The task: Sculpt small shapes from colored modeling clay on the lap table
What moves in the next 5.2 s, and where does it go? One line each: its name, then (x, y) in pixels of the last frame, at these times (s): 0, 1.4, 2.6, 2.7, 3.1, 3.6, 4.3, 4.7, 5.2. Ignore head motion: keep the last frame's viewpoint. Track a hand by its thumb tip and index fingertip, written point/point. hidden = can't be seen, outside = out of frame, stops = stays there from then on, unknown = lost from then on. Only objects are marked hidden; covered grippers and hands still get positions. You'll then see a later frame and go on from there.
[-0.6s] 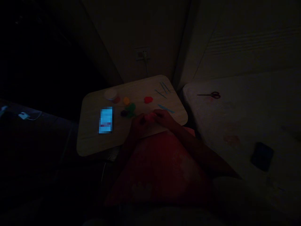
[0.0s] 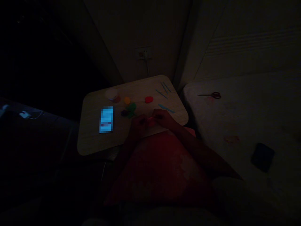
pinkish-red modeling clay piece: (150, 120) (150, 116) (145, 116) (145, 116) (144, 117) (149, 118) stops
left hand: (152, 119)/(149, 123) (150, 117)/(148, 112) (144, 113)/(143, 114) (144, 112)/(143, 114) (143, 112)/(143, 113) (150, 118)/(149, 117) (150, 119)/(151, 118) (151, 119)/(149, 118) (149, 118)/(146, 118)
right hand: (150, 119)/(155, 120) (151, 119)/(151, 118) (149, 120)/(147, 119) (150, 120)/(147, 118) (150, 119)/(149, 118) (149, 120)/(149, 118) stops

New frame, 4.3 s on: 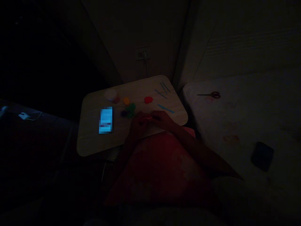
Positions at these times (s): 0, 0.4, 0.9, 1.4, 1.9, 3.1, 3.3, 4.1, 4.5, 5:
right hand: (148, 120)/(150, 120) (148, 119)/(149, 122) (148, 120)/(150, 120) (151, 118)/(152, 118) (150, 117)/(153, 120) (154, 112)/(153, 116) (154, 113)/(153, 117) (152, 116)/(155, 117) (154, 112)/(150, 114) (151, 117)/(155, 119)

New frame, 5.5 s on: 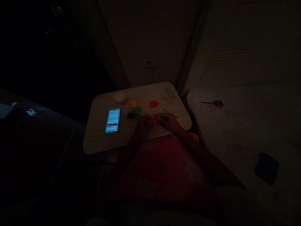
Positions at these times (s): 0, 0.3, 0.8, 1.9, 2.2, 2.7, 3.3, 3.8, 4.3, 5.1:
right hand: (157, 119)/(154, 119) (157, 118)/(160, 123) (157, 119)/(155, 119) (157, 119)/(155, 119) (157, 119)/(155, 118) (156, 120)/(155, 116) (156, 121)/(155, 119) (156, 120)/(156, 122) (160, 115)/(160, 124) (156, 121)/(155, 120)

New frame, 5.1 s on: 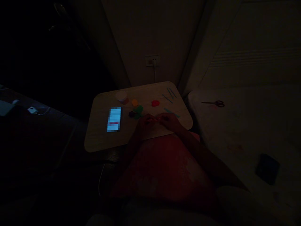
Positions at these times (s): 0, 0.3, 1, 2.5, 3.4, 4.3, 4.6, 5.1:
right hand: (157, 120)/(156, 120) (157, 121)/(158, 121) (157, 114)/(156, 114) (156, 118)/(155, 120) (156, 118)/(154, 118) (157, 116)/(153, 115) (156, 119)/(158, 119) (158, 114)/(155, 113)

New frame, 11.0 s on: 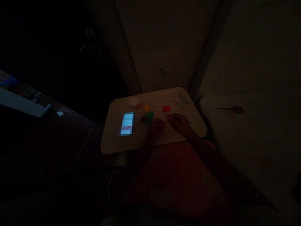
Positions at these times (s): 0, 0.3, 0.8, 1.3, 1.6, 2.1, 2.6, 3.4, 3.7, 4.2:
right hand: (170, 118)/(167, 117) (168, 121)/(167, 120) (169, 119)/(168, 122) (169, 119)/(166, 118) (169, 121)/(168, 121) (169, 118)/(168, 120) (169, 120)/(167, 119) (169, 121)/(168, 120) (170, 118)/(167, 121) (169, 120)/(168, 123)

